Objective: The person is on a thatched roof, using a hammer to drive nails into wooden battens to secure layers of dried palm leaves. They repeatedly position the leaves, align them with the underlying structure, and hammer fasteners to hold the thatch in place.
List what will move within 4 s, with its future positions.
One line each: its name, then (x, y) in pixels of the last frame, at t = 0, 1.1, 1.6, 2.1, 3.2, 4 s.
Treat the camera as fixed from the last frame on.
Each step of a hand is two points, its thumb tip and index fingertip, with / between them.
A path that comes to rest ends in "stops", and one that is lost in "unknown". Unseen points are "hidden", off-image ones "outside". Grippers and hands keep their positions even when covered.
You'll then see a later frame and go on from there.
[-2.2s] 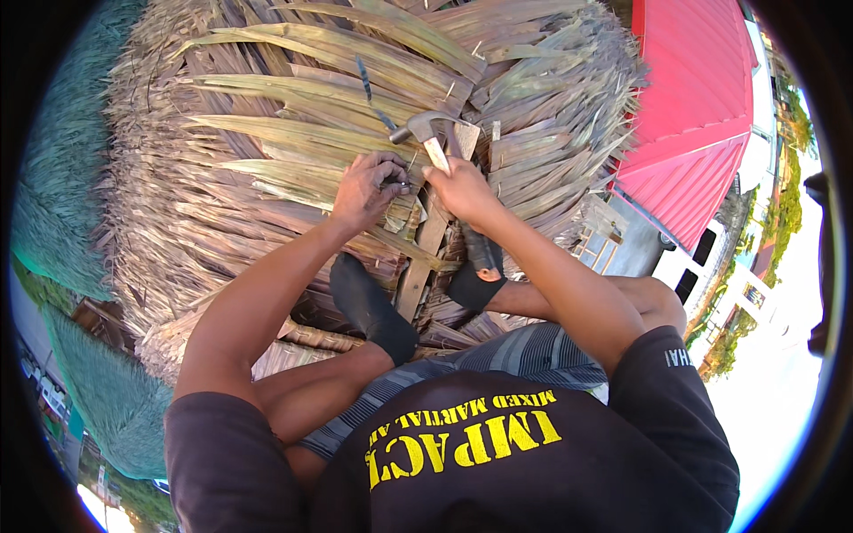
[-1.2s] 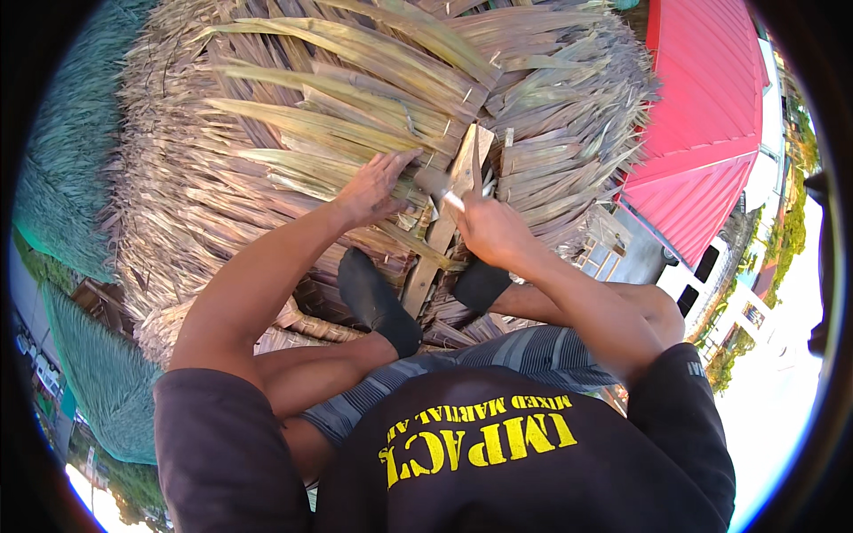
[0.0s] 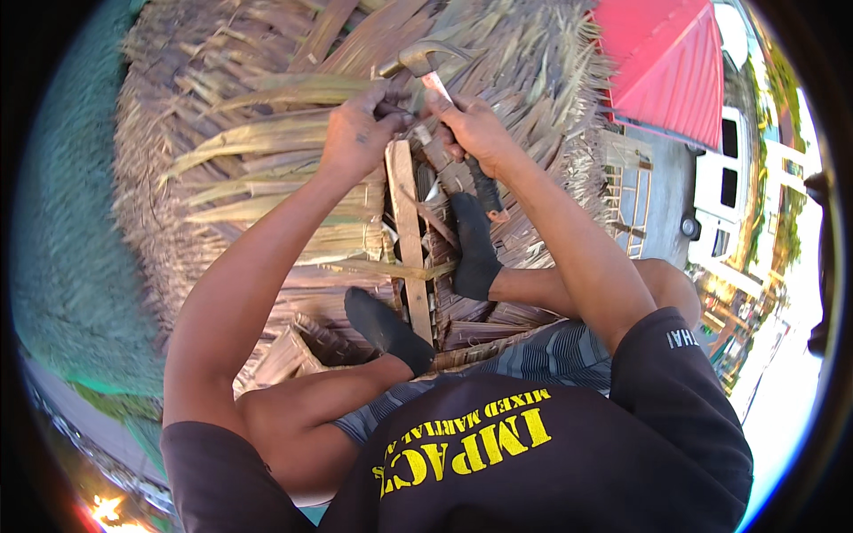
claw hammer with black grip: (456, 123) (483, 105) (445, 105) (465, 226) (487, 250) (477, 250)
short palm thatch piece: (486, 113) (472, 150) (462, 149) (481, 146) (482, 157) (477, 146)
left hand: (404, 125)/(400, 97) (394, 117)/(389, 83) (417, 172)/(429, 163) (418, 187)/(429, 177) (419, 197)/(427, 189) (421, 211)/(429, 179)
right hand: (423, 116)/(434, 126) (447, 104)/(458, 91) (413, 111)/(428, 95) (444, 208)/(462, 199) (476, 262)/(487, 244) (476, 258)/(485, 250)

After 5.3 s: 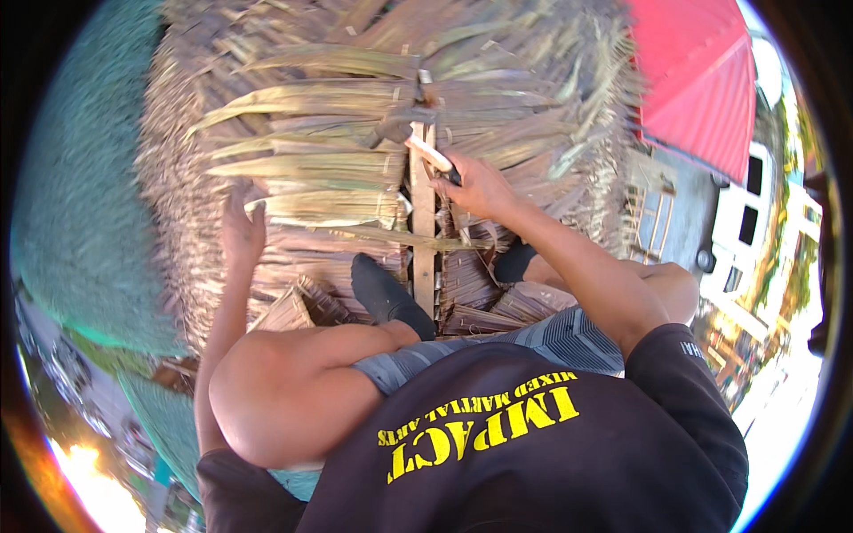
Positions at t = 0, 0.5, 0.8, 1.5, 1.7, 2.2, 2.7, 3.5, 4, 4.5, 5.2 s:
claw hammer with black grip: (446, 168) (349, 144) (329, 119) (245, 99) (263, 142) (349, 161) (349, 154) (169, 302) (315, 253) (355, 228) (370, 221)
long palm thatch panel with a bright green leaf: hidden (257, 405) (257, 405) (257, 405) (257, 405) (257, 405) (282, 425) (318, 482) (288, 367) (299, 313) (311, 315)
left hand: (260, 207)/(244, 189) (386, 352)/(386, 342) (326, 318)/(312, 316) (363, 276)/(337, 268) (371, 279)/(343, 276) (438, 326)/(437, 362) (430, 321)/(420, 362) (323, 466)/(299, 468) (345, 260)/(322, 264) (386, 270)/(383, 291) (368, 295)/(375, 293)
right hand: (434, 185)/(440, 169) (349, 160)/(345, 141) (332, 138)/(329, 123) (257, 107)/(255, 101) (275, 146)/(268, 147) (350, 158)/(343, 163) (361, 155)/(348, 151) (203, 306)/(195, 307) (339, 255)/(320, 268) (382, 214)/(337, 244) (385, 212)/(359, 233)

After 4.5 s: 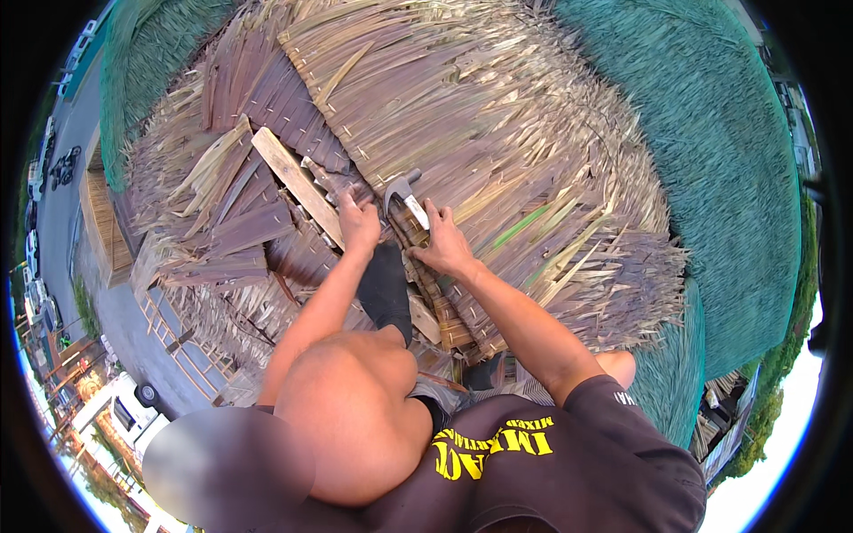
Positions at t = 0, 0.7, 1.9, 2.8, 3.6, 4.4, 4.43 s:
claw hammer with black grip: (426, 224) (420, 240) (457, 214) (276, 178) (226, 185) (165, 329) (165, 324)
long palm thatch panel with a bright green leaf: (446, 173) (436, 177) (207, 164) (293, 269) (263, 249) stops
left hand: (374, 204)/(361, 181) (372, 171)/(364, 170) (129, 270)/(135, 261) (316, 267)/(321, 256) (439, 532)/(460, 527) (373, 465)/(371, 458) (361, 468)/(359, 460)
right hand: (414, 251)/(431, 198) (415, 257)/(420, 223) (445, 216)/(450, 210) (268, 193)/(260, 181) (230, 191)/(217, 192) (171, 347)/(167, 346) (172, 348)/(169, 343)

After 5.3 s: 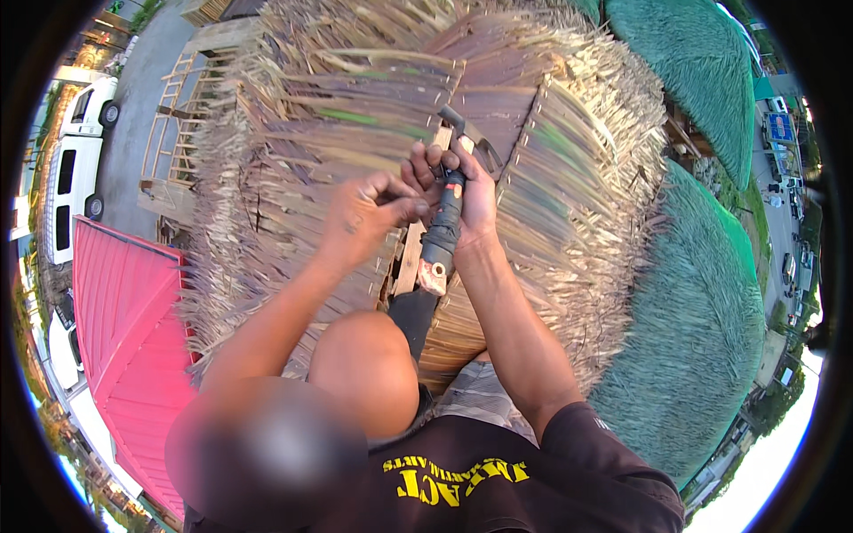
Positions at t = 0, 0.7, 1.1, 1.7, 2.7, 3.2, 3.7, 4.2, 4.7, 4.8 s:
claw hammer with black grip: (450, 197) (463, 165) (456, 151) (476, 163) (466, 163) (475, 185) (453, 224) (469, 263) (444, 257) (441, 250)
long palm thatch panel with a bright green leaf: (340, 180) (365, 198) (376, 194) (375, 197) (368, 212) stops
left hand: (417, 209)/(415, 204) (398, 213)/(396, 205) (410, 221)/(409, 208) (430, 153)/(424, 150) (423, 160)/(414, 146) (432, 180)/(430, 173) (436, 228)/(439, 212) (394, 235)/(395, 231) (409, 239)/(402, 229) (409, 239)/(402, 230)
right hand: (462, 146)/(457, 166) (439, 155)/(452, 160) (426, 141)/(447, 131) (460, 151)/(471, 151) (455, 166)/(470, 169) (482, 152)/(460, 167) (468, 194)/(447, 201) (459, 250)/(459, 260) (436, 257)/(446, 252) (435, 253)/(443, 248)

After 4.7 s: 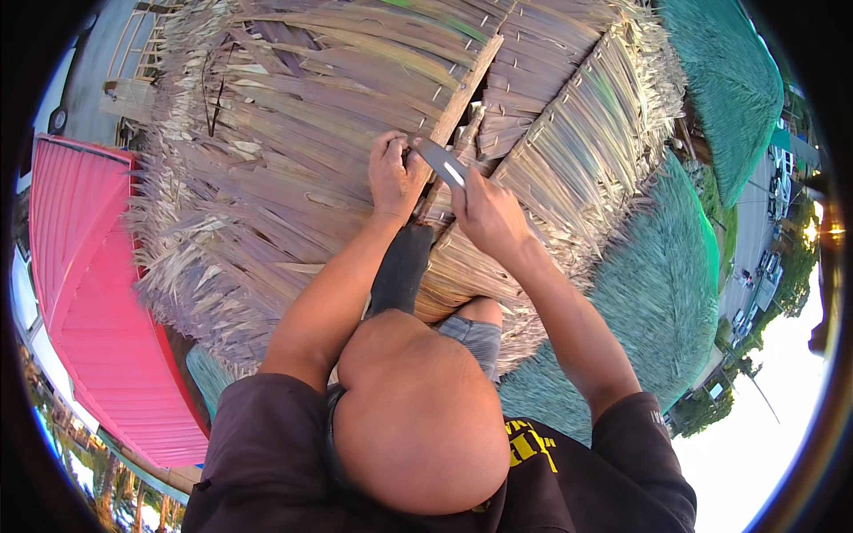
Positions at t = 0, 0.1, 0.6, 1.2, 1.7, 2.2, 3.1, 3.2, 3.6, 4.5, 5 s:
claw hammer with black grip: (467, 191) (463, 181) (464, 170) (402, 204) (368, 227) (360, 229) (480, 199) (478, 198) (476, 191) (513, 233) (397, 263)
long palm thatch panel: (553, 187) (553, 187) (553, 187) (553, 187) (553, 187) (553, 187) (553, 187) (553, 187) (553, 187) (544, 255) (477, 242)
left hand: (414, 155)/(408, 142) (414, 155)/(407, 143) (398, 157)/(396, 131) (379, 204)/(369, 187) (345, 232)/(339, 218) (359, 233)/(346, 215) (425, 181)/(432, 169) (420, 184)/(428, 171) (412, 176)/(422, 163) (428, 163)/(432, 148) (424, 149)/(427, 142)
right hand: (456, 189)/(469, 185) (454, 183)/(465, 179) (459, 182)/(471, 175) (380, 168)/(378, 189) (351, 192)/(341, 213) (350, 198)/(345, 214) (465, 184)/(501, 182) (466, 183)/(501, 180) (465, 178)/(493, 179) (501, 233)/(518, 230) (385, 255)/(408, 249)

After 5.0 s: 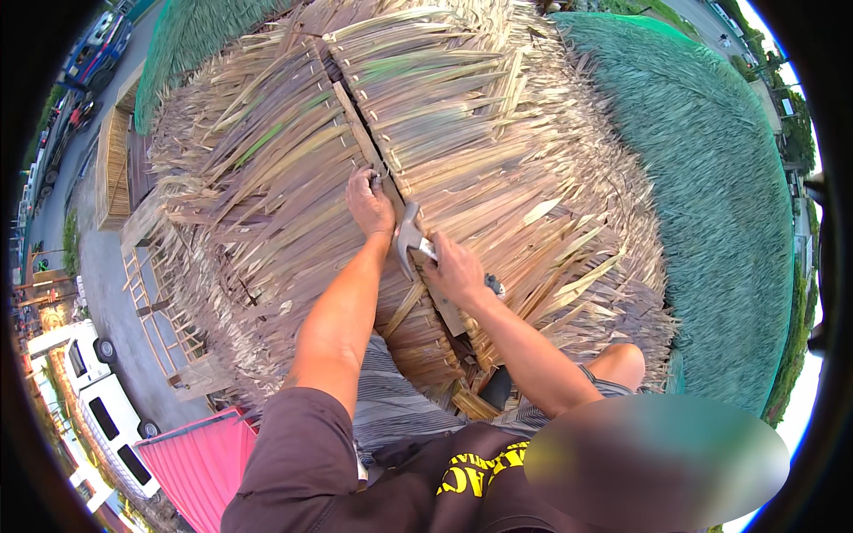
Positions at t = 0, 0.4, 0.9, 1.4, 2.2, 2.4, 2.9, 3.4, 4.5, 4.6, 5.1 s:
claw hammer with black grip: (440, 257) (427, 236) (422, 253) (433, 223) (379, 120) (377, 118) (375, 113) (413, 166) (415, 180) (413, 181) (418, 194)
long palm thatch panel: (473, 187) (460, 187) (446, 180) (446, 160) (449, 174) stops
left hand: (377, 178)/(375, 173) (368, 181)/(364, 177) (343, 120)/(340, 114) (345, 103)/(347, 97) (341, 102)/(341, 96) (343, 104)/(343, 96) (332, 105)/(337, 84) (334, 102)/(340, 82) (352, 146)/(354, 138) (359, 152)/(362, 144) (367, 165)/(367, 158)
right hand: (427, 261)/(435, 240) (413, 242)/(418, 219) (411, 255)/(416, 236) (409, 207)/(418, 205) (374, 127)/(383, 118) (370, 122)/(380, 116) (367, 121)/(378, 117) (405, 150)/(401, 164) (416, 159)/(406, 165) (411, 160)/(401, 165) (412, 206)/(419, 157)

